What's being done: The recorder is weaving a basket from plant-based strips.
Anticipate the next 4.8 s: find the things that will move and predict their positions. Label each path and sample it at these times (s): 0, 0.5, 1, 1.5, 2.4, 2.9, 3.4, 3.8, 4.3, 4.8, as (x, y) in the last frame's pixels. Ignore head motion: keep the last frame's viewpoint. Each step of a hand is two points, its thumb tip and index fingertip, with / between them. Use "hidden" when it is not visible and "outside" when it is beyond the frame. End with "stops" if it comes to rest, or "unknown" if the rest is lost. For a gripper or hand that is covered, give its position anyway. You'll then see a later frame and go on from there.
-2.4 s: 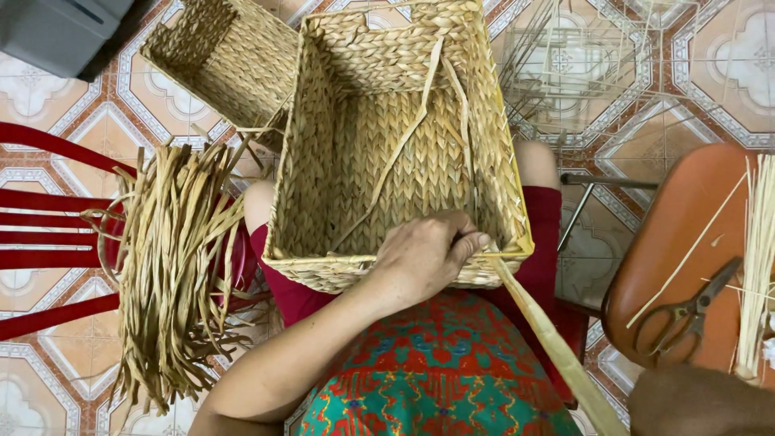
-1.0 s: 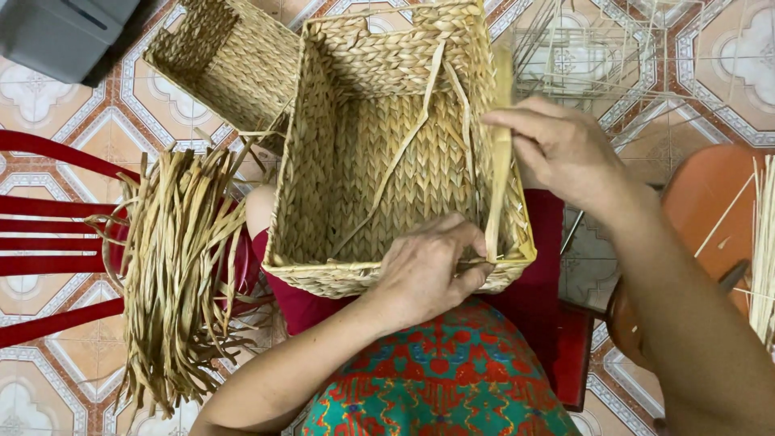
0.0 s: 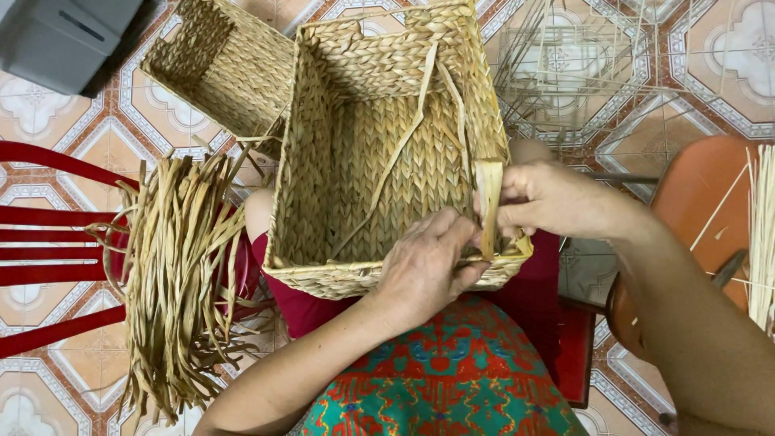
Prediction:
large rectangular woven basket: (395, 155) (398, 156) (396, 156) (392, 157) (395, 156) (387, 159) (392, 179) (377, 159) (386, 155) (387, 150)
flat dried plant weaving strip: (488, 176) (488, 184) (505, 209) (489, 240) (570, 342) (666, 246) (667, 256) (654, 249) (582, 326) (435, 154)
left hand: (478, 269)/(470, 239) (486, 266)/(476, 247) (487, 261)/(482, 255) (479, 257)/(472, 253) (473, 271)/(486, 258) (456, 384)/(507, 381) unknown
right hand: (488, 216)/(479, 217) (492, 237)/(492, 224) (510, 281)/(517, 268) (511, 306)/(524, 302) (537, 330)/(530, 315) (553, 260)/(529, 259) (549, 268)/(529, 267) (544, 259)/(530, 255) (514, 264)/(507, 253) (463, 187)/(447, 184)

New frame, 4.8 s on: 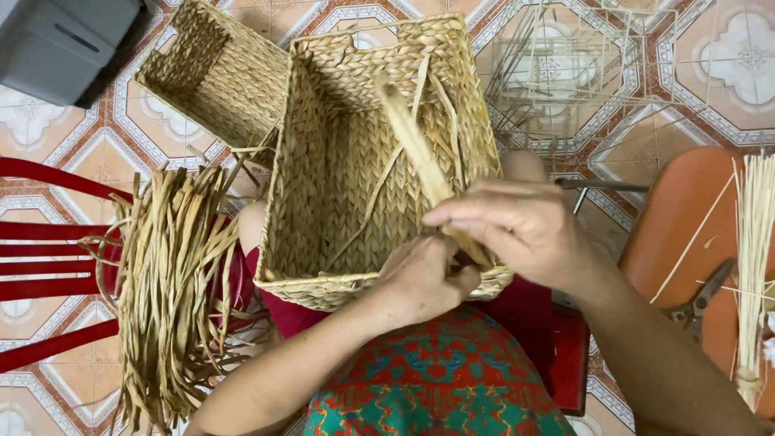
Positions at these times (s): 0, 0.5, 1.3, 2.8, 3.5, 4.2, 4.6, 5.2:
flat dried plant weaving strip: (430, 172) (530, 174) (503, 190) (524, 309) (609, 356) (501, 171) (537, 180) (508, 204)
left hand: (472, 273)/(475, 261) (484, 272)/(493, 259) (490, 280)/(475, 251) (486, 269)/(481, 263) (488, 279)/(487, 268) (502, 286)/(489, 274) (500, 266)/(484, 263) (488, 280)/(482, 255)
right hand: (457, 204)/(442, 201) (537, 161)/(532, 151) (499, 192)/(493, 202) (574, 344)/(568, 339) (543, 315)/(533, 305) (506, 196)/(506, 169) (534, 171)/(526, 156) (501, 203)/(488, 206)

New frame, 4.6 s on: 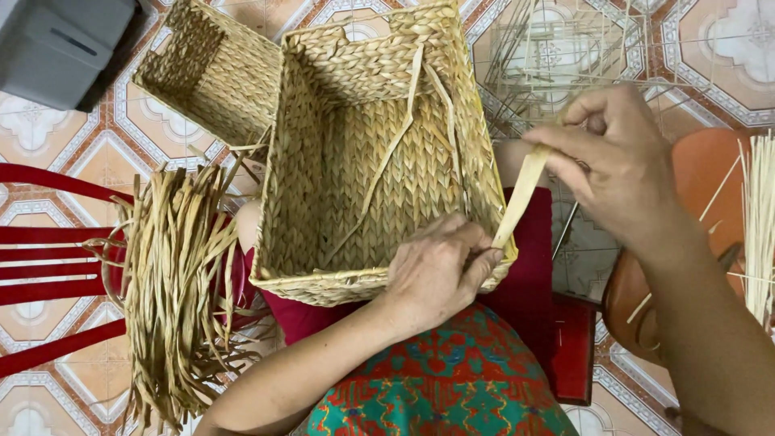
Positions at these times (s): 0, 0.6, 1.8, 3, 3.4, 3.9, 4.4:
large rectangular woven basket: (380, 157) (379, 156) (385, 158) (379, 167) (375, 180) (384, 189) (383, 195)
flat dried plant weaving strip: (533, 167) (506, 192) (499, 239) (509, 177) (537, 194) (530, 220) (537, 243)
left hand: (497, 256)/(481, 253) (486, 270)/(479, 246) (496, 254)/(480, 248) (498, 275)/(490, 256) (496, 274)/(493, 258) (494, 273)/(488, 253) (501, 278)/(493, 254)
right hand: (530, 158)/(521, 142) (498, 192)/(486, 195) (532, 302)/(536, 292) (519, 169)/(525, 136) (541, 172)/(535, 156) (515, 230)/(502, 220) (504, 258)/(507, 245)

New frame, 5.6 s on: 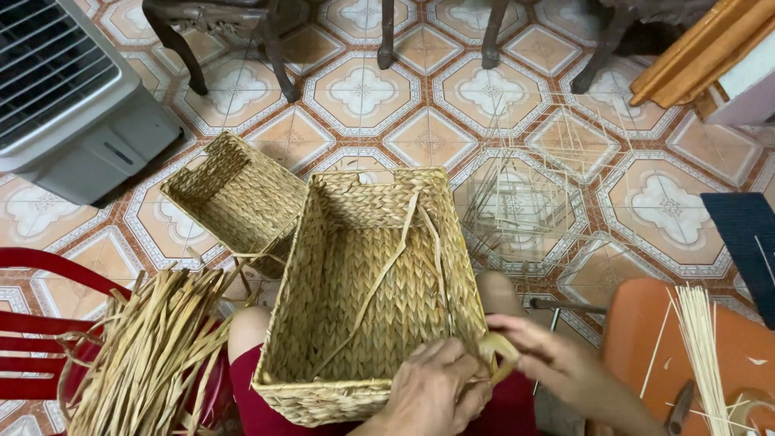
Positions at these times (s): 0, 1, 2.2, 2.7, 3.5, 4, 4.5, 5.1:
large rectangular woven basket: (377, 297) (377, 269) (386, 270) (380, 271) (382, 265) (377, 264) (380, 270) (366, 276)
flat dried plant weaving strip: (501, 348) (499, 337) outside (479, 311) (478, 307) (476, 304) (481, 309) (476, 300)
left hand: (479, 392)/(475, 376) (478, 369)/(469, 365) (481, 391)/(469, 375) outside/(426, 408) (153, 350)/(165, 330) (53, 314)/(71, 290) (168, 352)/(187, 296) (486, 371)/(460, 366)
right hand: (508, 366)/(485, 336) (493, 388)/(504, 383) outside (489, 286)/(475, 289) (482, 286)/(467, 293) (479, 282)/(465, 289) (485, 285)/(473, 292) (474, 274)/(462, 279)

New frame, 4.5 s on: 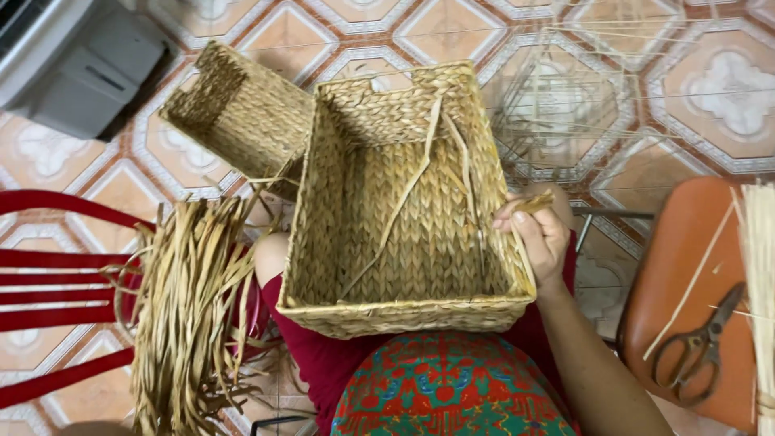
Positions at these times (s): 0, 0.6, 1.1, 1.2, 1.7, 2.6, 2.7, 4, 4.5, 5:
large rectangular woven basket: (403, 206) (388, 214) (338, 226) (351, 224) (423, 226) (417, 234) (404, 223) (383, 212) (380, 207) (378, 215)
flat dried plant weaving strip: (517, 239) (511, 230) (391, 165) (370, 162) (366, 222) (344, 236) (331, 229) (301, 233) (301, 246) (284, 237)
left hand: (168, 329)/(181, 260) (528, 305)/(499, 302) (382, 226)/(365, 247) (339, 225)/(329, 242) (306, 228)/(306, 228) (316, 273)/(315, 263) (308, 267)/(304, 253) (307, 258)/(293, 245) (308, 262)/(284, 247) (288, 265)/(285, 259)
right hand: (522, 213)/(508, 222) (509, 201)/(495, 208) (386, 133)/(398, 150) (371, 130)/(385, 148) (379, 209)/(379, 215) (349, 213)/(351, 180) (337, 197)/(352, 131) (305, 212)/(298, 210) (308, 232)/(302, 228) (313, 244)/(314, 241)

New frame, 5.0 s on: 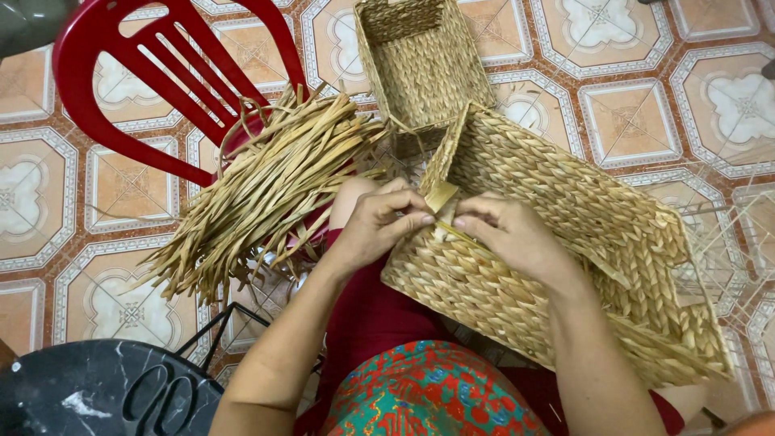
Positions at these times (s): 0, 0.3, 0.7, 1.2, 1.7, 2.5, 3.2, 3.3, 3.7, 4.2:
large rectangular woven basket: (547, 254) (547, 253) (551, 255) (553, 254) (557, 255) (558, 249) (565, 252) stops
flat dried plant weaving strip: (441, 196) (449, 207) (444, 217) (435, 275) (450, 237) (464, 208) (455, 208) (454, 207) (454, 213) (459, 222)
left hand: (429, 222)/(430, 215) (429, 229)/(436, 216) (424, 231)/(431, 214) (431, 228)/(443, 209) (442, 237)/(450, 224) (448, 239)/(446, 222) (450, 236)/(444, 205) (449, 237)/(443, 205) (446, 239)/(445, 208) (455, 220)/(446, 220)
right hand: (457, 222)/(453, 217) (448, 259)/(452, 232) (429, 253)/(434, 245) (444, 281)/(423, 261) (467, 241)/(450, 236) (483, 199)/(471, 189) (464, 201)/(455, 194) (465, 203)/(457, 194) (457, 211)/(450, 204) (468, 244)/(476, 231)

